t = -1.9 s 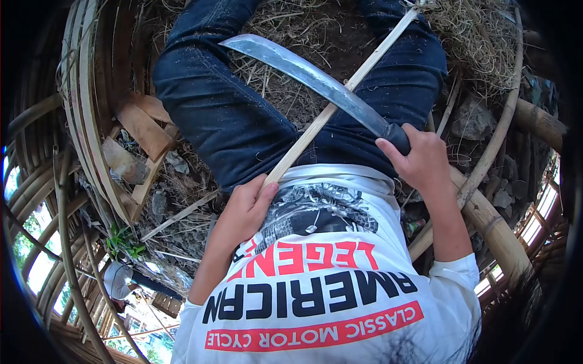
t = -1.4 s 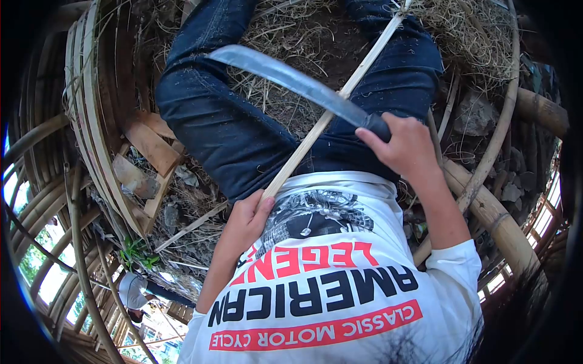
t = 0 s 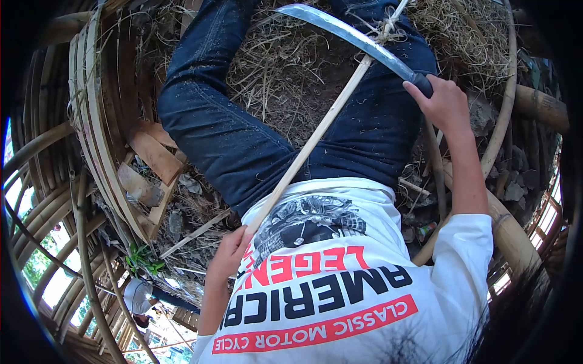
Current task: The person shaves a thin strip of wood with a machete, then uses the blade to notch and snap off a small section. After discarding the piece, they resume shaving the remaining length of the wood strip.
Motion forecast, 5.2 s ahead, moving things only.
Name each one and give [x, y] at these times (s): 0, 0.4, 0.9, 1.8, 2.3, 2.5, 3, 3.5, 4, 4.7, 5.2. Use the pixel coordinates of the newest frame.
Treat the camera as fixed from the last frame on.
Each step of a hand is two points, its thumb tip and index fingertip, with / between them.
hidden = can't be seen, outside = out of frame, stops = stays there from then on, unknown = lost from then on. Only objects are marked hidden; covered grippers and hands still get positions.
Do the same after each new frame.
machete with black handle: [360, 40] [314, 82] [351, 53] [295, 106] [357, 44] [331, 74] [334, 59] [293, 103] [310, 103] [317, 49] [320, 29]
long thin wood strip: [323, 125] [324, 111] [328, 111] [339, 97] [350, 95] [351, 96] [349, 91] [352, 92] [351, 86] [285, 109] [290, 95]
left hand: [251, 231]/[254, 233] [244, 216]/[245, 227] [243, 214]/[243, 228] [243, 202]/[242, 217] [248, 200]/[244, 216] [248, 200]/[244, 215] [248, 199]/[243, 216] [249, 200]/[243, 216] [248, 201]/[244, 218] [247, 203]/[242, 208] [246, 207]/[236, 211]
right hand: [404, 80]/[426, 92] [364, 125]/[393, 126] [390, 98]/[414, 110] [340, 141]/[370, 134] [394, 102]/[419, 107] [384, 121]/[414, 121] [374, 119]/[400, 124] [349, 146]/[376, 139] [363, 157]/[387, 151] [360, 117]/[383, 117] [370, 86]/[393, 95]

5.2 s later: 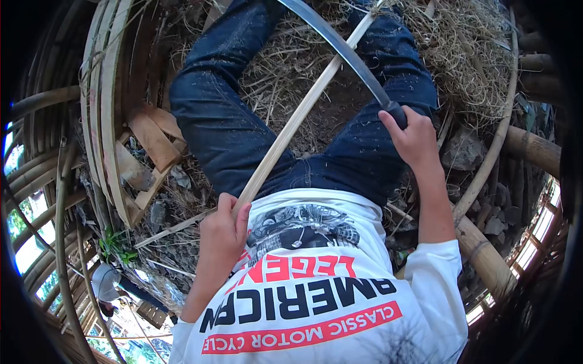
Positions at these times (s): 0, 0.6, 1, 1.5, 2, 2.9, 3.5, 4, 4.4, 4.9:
machete with black handle: [344, 50] [321, 35] outside [337, 0] [328, 1] [224, 41] [219, 34] [216, 31] outside outside
long thin wood strip: [307, 105] [308, 67] [320, 49] [321, 34] [304, 22] [211, 40] [228, 14] outside [237, 5] [244, 2]
left hand: [247, 202]/[235, 205] [228, 192]/[215, 196] [224, 198]/[209, 202] [204, 199]/[191, 203] [190, 183]/[176, 176] [159, 155]/[147, 163] [168, 134]/[155, 145] [165, 130]/[146, 142] [149, 144]/[136, 151] [152, 143]/[136, 147]
right hand: [379, 109]/[396, 120] [360, 100]/[382, 110] [379, 53]/[393, 70] [370, 49]/[381, 67] [336, 95]/[346, 101] [266, 141]/[273, 138] [275, 126]/[283, 127] [272, 135]/[276, 120] [320, 66]/[324, 67] [331, 55]/[336, 59]

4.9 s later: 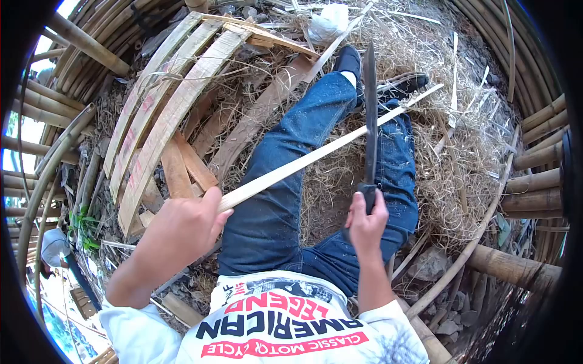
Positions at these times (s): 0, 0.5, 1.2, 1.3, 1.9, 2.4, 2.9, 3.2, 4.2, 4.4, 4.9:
machete with black handle: [372, 127] [382, 119] [382, 111] [388, 110] [369, 106] [258, 135] [380, 106] [310, 120] [377, 106] [263, 161] [329, 117]
long thin wood strip: [328, 149] [333, 142] [339, 134] [343, 132] [337, 138] [342, 125] [331, 138] [337, 125] [324, 135] [328, 133] [314, 142]
left hand: [226, 212]/[210, 208] [224, 203]/[211, 201] [216, 199]/[204, 199] [220, 199]/[209, 199] [210, 206]/[197, 207] [223, 189]/[216, 187] [207, 202]/[195, 203] [224, 187]/[213, 188] [214, 199]/[204, 203] [224, 190]/[213, 192] [209, 202]/[199, 204]
right hand: [355, 191]/[357, 193] [372, 175]/[371, 181] [377, 169]/[374, 172] [378, 168]/[375, 172] [371, 165]/[371, 169] [285, 226]/[299, 208] [380, 162]/[381, 165] [317, 194]/[326, 186] [363, 161]/[363, 165] [284, 227]/[299, 206] [343, 189]/[352, 180]

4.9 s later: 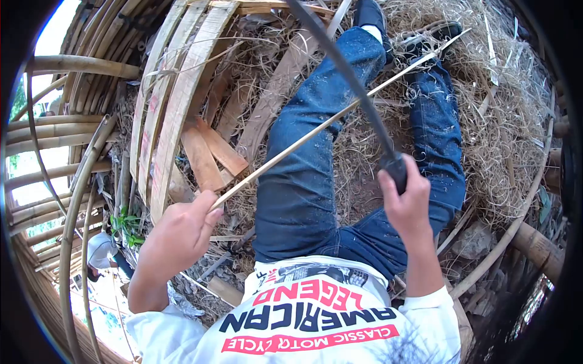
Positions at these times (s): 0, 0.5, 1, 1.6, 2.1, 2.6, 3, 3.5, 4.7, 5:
machete with black handle: [353, 82] [393, 83] [275, 147] [390, 92] [275, 133] [297, 105] [396, 79] [290, 122] [311, 111] [391, 81]
long thin wood strip: [337, 116] [340, 119] [334, 114] [337, 123] [340, 114] [346, 109] [346, 109] [357, 108] [350, 117] [363, 114]
left hand: [219, 207]/[209, 210] [222, 212]/[212, 214] [213, 209]/[205, 210] [217, 220]/[207, 223] [217, 213]/[210, 215] [217, 213]/[210, 215] [217, 213]/[208, 217] [253, 200]/[240, 207] [248, 215]/[237, 230] [257, 212]/[249, 221]
right hand: [380, 171]/[390, 159] [385, 160]/[394, 154] [316, 211]/[331, 192] [380, 158]/[392, 150] [344, 191]/[364, 188] [354, 184]/[358, 180] [408, 153]/[409, 156] [335, 192]/[342, 188] [378, 166]/[379, 162] [412, 146]/[416, 145]

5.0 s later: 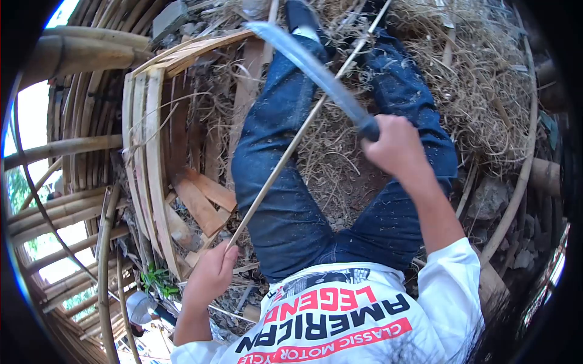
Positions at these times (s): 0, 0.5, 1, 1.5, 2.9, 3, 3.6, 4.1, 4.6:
machete with black handle: [323, 78] [325, 72] [351, 51] [370, 36] [267, 158] [268, 164] [262, 167] [268, 168] [372, 88]
long thin wood strip: [307, 123] [315, 118] [324, 122] [317, 128] [299, 142] [298, 145] [283, 154] [279, 160] [262, 167]
left hand: [234, 244]/[233, 253] [240, 250]/[239, 261] [249, 254]/[249, 264] [238, 263]/[238, 274] [237, 244]/[242, 253] [237, 248]/[241, 256] [229, 251]/[229, 260] [224, 253]/[226, 261] [197, 263]/[201, 270]
right hand: [369, 134]/[374, 131] [368, 129]/[376, 124] [394, 98]/[403, 95] [408, 94]/[411, 93] [324, 210]/[345, 202] [329, 203]/[350, 194] [320, 206]/[348, 195] [325, 206]/[351, 194] [396, 141]/[407, 155]

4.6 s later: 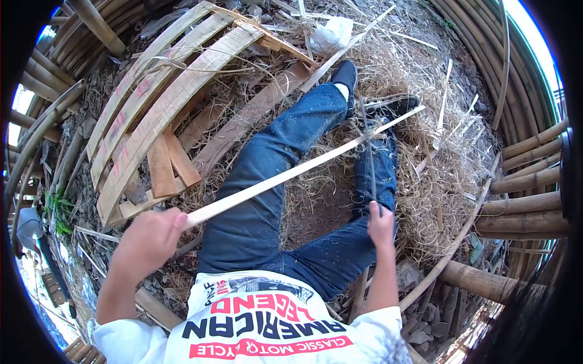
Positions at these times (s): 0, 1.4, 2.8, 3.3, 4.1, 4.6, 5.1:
machete with black handle: [371, 159] [358, 131] [272, 148] [248, 196] [272, 251] [216, 289] [200, 337]
long thin wood strip: [308, 166] [340, 159] [339, 169] [219, 194] [208, 353] [223, 345] [223, 337]
left hand: [184, 214]/[176, 225] [202, 228]/[193, 238] [224, 240]/[215, 242] [140, 230]/[131, 216] [185, 339]/[181, 343] [197, 332]/[193, 332] [200, 322]/[199, 321]
right hand: [369, 200]/[368, 213] [349, 174]/[342, 190] [280, 213]/[291, 218] [265, 266]/[277, 256] [259, 322]/[262, 306] [239, 335]/[240, 322] [228, 352]/[228, 341]

